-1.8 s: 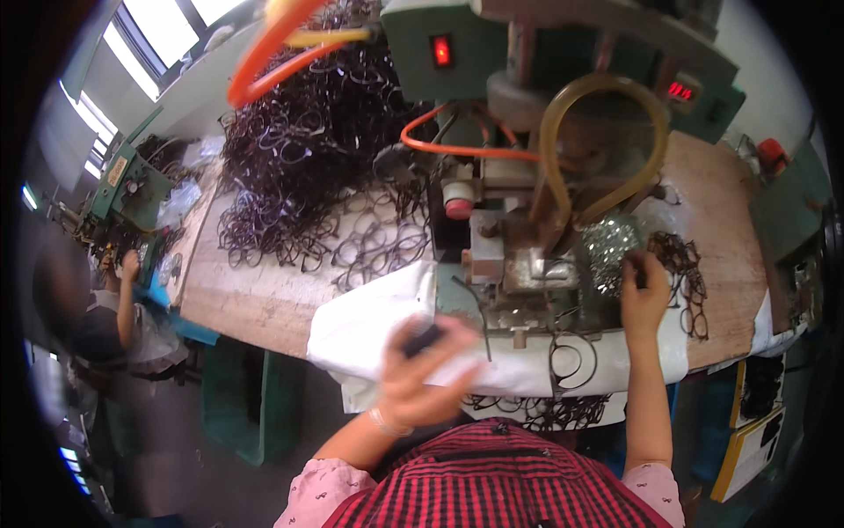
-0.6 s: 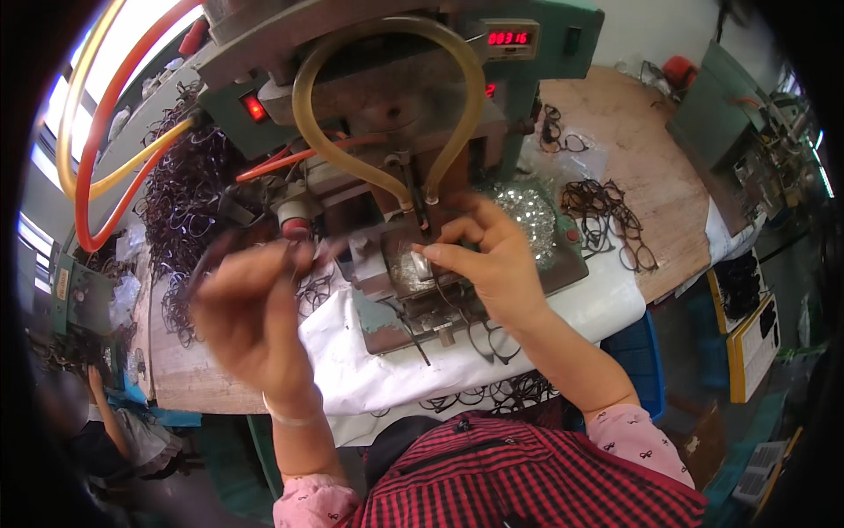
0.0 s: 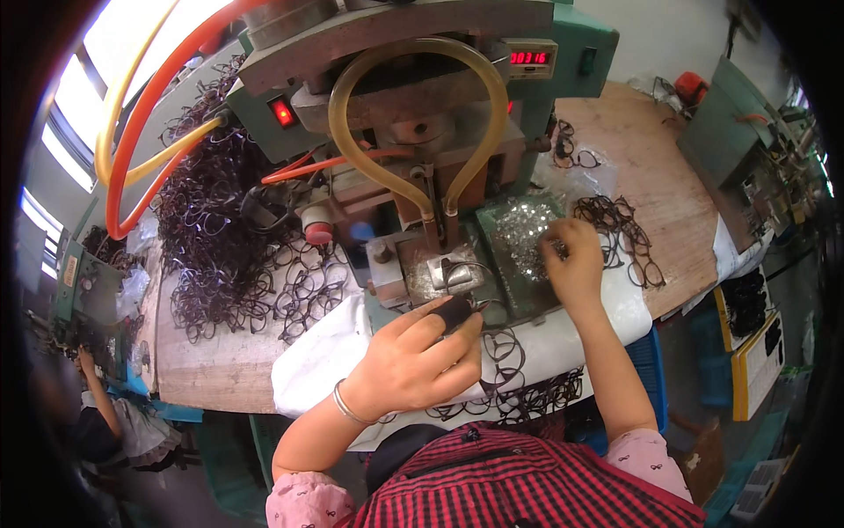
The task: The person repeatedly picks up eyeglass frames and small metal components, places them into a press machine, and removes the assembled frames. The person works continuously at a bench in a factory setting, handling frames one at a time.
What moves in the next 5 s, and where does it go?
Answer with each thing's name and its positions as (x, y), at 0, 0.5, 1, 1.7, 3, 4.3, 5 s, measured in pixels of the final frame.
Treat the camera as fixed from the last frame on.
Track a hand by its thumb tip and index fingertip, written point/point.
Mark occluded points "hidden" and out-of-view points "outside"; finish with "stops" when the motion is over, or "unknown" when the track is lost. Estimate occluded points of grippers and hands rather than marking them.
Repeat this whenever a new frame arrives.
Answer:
dark eyeglass frame: hidden hidden (309, 287) (277, 282) (479, 295) (479, 297) hidden
dark eyeglass frame: hidden hidden hidden hidden hidden (306, 285) (261, 284)
left hand: (465, 340)/(468, 346) (375, 370)/(376, 361) (317, 289)/(317, 291) (266, 282)/(264, 289) (491, 336)/(470, 341) (308, 282)/(304, 276) (316, 294)/(344, 277)
right hand: (544, 247)/(549, 241) (536, 247)/(537, 237) (539, 258)/(538, 249) (449, 257)/(459, 211) (546, 259)/(553, 253) (523, 275)/(515, 262) (477, 281)/(479, 239)

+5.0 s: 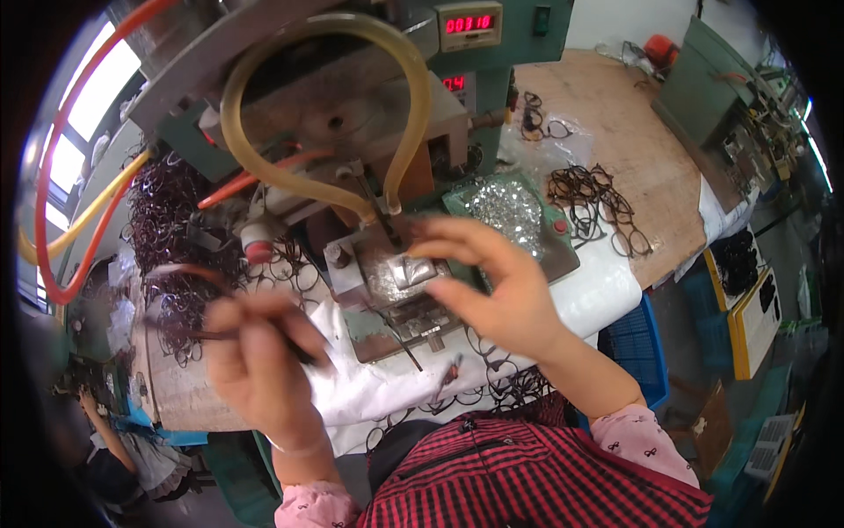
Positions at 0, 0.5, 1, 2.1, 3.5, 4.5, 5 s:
dark eyeglass frame: (224, 306) (441, 293) (467, 277) hidden hidden hidden hidden
dark eyeglass frame: hidden hidden hidden (249, 249) (445, 287) hidden hidden
dark eyeglass frame: hidden hidden hidden hidden (258, 310) (219, 264) (447, 294)
left hand: (263, 319)/(292, 295) (433, 303)/(473, 315) (274, 289)/(262, 290) (223, 272)/(214, 268) (273, 330)/(271, 327) (233, 260)/(227, 238) (426, 301)/(464, 318)
right hand: (445, 275)/(443, 230) (515, 225)/(523, 220) (521, 236)/(520, 227) (409, 260)/(422, 201) (511, 229)/(512, 221) (406, 263)/(422, 192) (513, 230)/(516, 219)

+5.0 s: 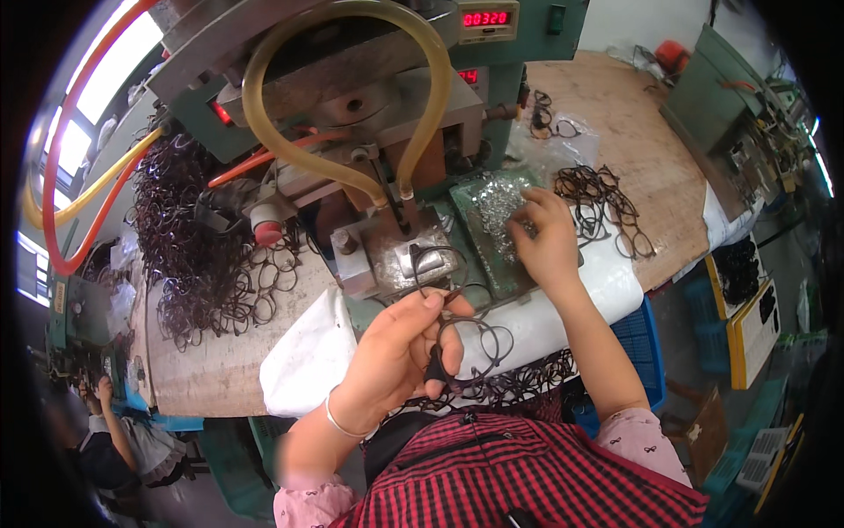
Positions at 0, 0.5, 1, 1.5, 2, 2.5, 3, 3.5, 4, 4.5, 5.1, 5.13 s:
dark eyeglass frame: (451, 284) (467, 375) (467, 375) (467, 375) (467, 375) (467, 375) (467, 375) (467, 375) (467, 375) hidden hidden hidden
dark eyeglass frame: hidden hidden (246, 291) (270, 311) (216, 246) (453, 285) (448, 284) (448, 284) (448, 284) hidden hidden hidden
dark eyeglass frame: hidden hidden hidden hidden hidden (276, 293) (276, 293) (269, 305) (259, 294) (444, 288) (484, 292) (479, 290)
left hand: (430, 290)/(466, 309) (352, 360)/(350, 350) (255, 290)/(253, 285) (279, 300)/(271, 291) (261, 269)/(258, 240) (432, 292)/(463, 312) (260, 357)/(262, 347) (267, 291)/(253, 287) (226, 305)/(221, 299) (416, 333)/(410, 344) (453, 334)/(451, 327) (446, 339)/(446, 328)
right hand: (517, 226)/(520, 215) (532, 230)/(530, 222) (534, 241)/(535, 232) (434, 236)/(440, 200) (427, 263)/(434, 205) (522, 220)/(525, 216) (523, 218)/(525, 210) (528, 245)/(527, 237) (430, 238)/(436, 195) (508, 245)/(509, 220) (526, 227)/(526, 209) (531, 226)/(530, 207)

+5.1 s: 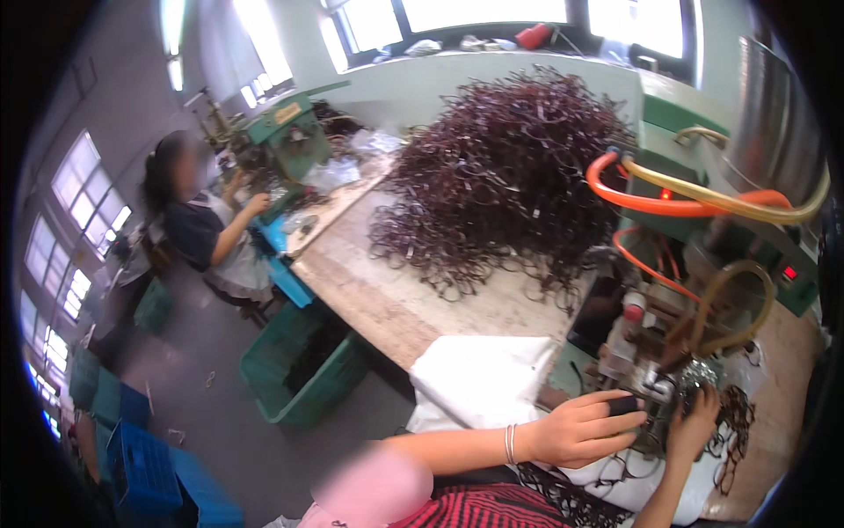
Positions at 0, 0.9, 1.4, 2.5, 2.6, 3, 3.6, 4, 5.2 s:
dark eyeglass frame: (649, 422) (569, 431) stops
dark eyeglass frame: hidden (499, 319) (616, 287) (650, 407) (650, 407) (650, 407) (650, 407) hidden hidden
dark eyeglass frame: hidden hidden hidden hidden hidden (461, 282) (538, 361) (558, 387) (632, 408)
left hand: (615, 438)/(627, 431) (499, 304)/(501, 300) (611, 304)/(603, 273) (544, 399)/(550, 392) (481, 312)/(486, 301) (457, 289)/(468, 277) (567, 332)/(577, 336) (584, 397)/(579, 383) (493, 359)/(484, 340)
right hand: (687, 405)/(698, 391) (688, 382)/(689, 378) (650, 367)/(677, 338) (692, 396)/(698, 387) (696, 399)/(700, 391) (690, 404)/(693, 398) (658, 369)/(681, 335) (672, 381)/(679, 372) (694, 409)/(699, 402)

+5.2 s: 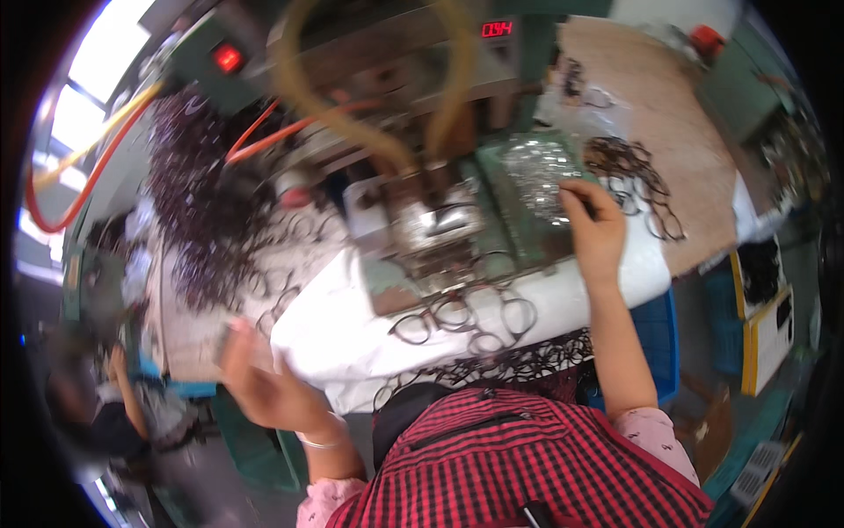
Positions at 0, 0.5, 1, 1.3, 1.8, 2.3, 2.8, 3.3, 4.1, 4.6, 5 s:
dark eyeglass frame: (277, 306) (269, 291) (258, 252) (212, 203) (473, 246) (476, 252) (476, 252) hidden hidden hidden hidden
dark eyeglass frame: hidden hidden hidden hidden hidden hidden (289, 226) (242, 252) (459, 254) (472, 251) (472, 251)
left hand: (269, 337)/(246, 330) (275, 302)/(271, 303) (255, 252)/(257, 254) (204, 204)/(198, 198) (473, 285)/(465, 291) (356, 322)/(341, 307) (303, 239)/(298, 232) (229, 269)/(234, 232) (455, 260)/(485, 279) (267, 248)/(267, 241) (292, 236)/(289, 229)
right hand: (565, 196)/(564, 186) (568, 211)/(568, 201) (454, 205)/(465, 161) (435, 205)/(448, 157) (538, 194)/(540, 178) (502, 202)/(506, 191) (559, 209)/(559, 201) (448, 204)/(461, 144) (553, 188)/(555, 181) (554, 189)/(551, 177) (571, 220)/(569, 211)

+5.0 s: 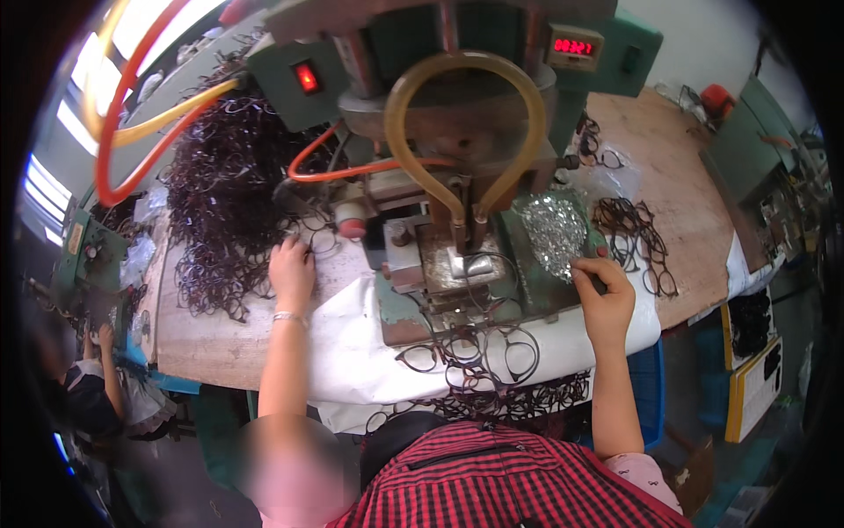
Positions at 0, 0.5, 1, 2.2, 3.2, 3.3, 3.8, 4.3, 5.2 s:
dark eyeglass frame: (306, 240) (331, 290) (437, 351) (496, 291) hidden hidden hidden hidden hidden
dark eyeglass frame: hidden hidden hidden hidden (247, 259) (206, 251) (292, 238) (294, 230) (288, 259)
dark eyeglass frame: hidden hidden hidden hidden (278, 286) (274, 291) (376, 292) (365, 270) (371, 316)
small metal hinge: hidden hidden hidden (585, 244) (460, 244) (457, 248) hidden hidden hidden
left hand: (307, 254)/(305, 247) (312, 286)/(321, 269) (421, 326)/(455, 324) (419, 369)/(415, 348) (230, 250)/(238, 241) (205, 252)/(222, 240) (283, 232)/(313, 203) (276, 219)/(313, 194) (240, 255)/(282, 228)
right hand: (576, 273)/(576, 265) (484, 251)/(499, 208) (537, 256)/(541, 229) (591, 251)/(591, 242) (465, 247)/(476, 210) (467, 248)/(477, 212) (556, 245)/(561, 235) (556, 242)/(557, 233) (470, 278)/(495, 217)

